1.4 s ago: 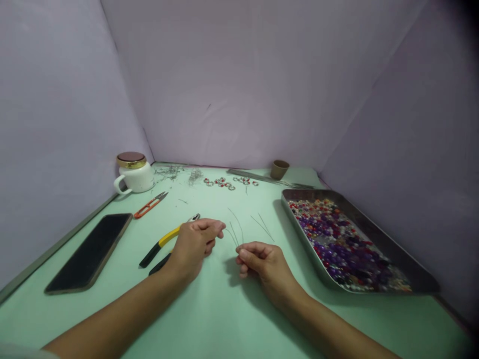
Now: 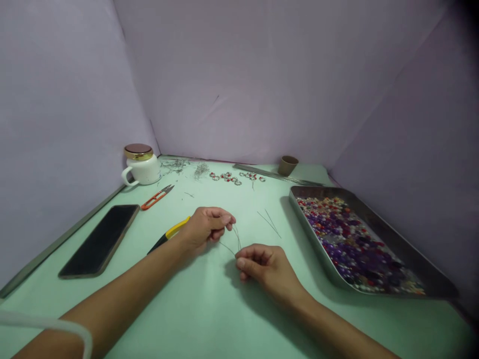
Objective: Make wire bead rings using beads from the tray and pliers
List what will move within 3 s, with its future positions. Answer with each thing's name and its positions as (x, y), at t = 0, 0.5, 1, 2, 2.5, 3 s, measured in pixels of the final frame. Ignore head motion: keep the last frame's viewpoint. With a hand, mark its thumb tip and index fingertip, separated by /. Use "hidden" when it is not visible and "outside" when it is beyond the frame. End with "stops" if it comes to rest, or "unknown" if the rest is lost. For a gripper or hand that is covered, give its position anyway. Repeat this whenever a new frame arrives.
thin wire strands with beads: (237, 251) (250, 232) (245, 237) (248, 238) (245, 240) (246, 242)
left hand: (234, 219)/(235, 224) (224, 214)/(223, 220) (247, 239)/(243, 244) (244, 244)/(242, 246) stops
right hand: (233, 261)/(235, 263) (252, 240)/(249, 238) (245, 246)/(243, 241) (249, 244)/(248, 238) (247, 247)/(245, 245) (247, 242)/(249, 247)

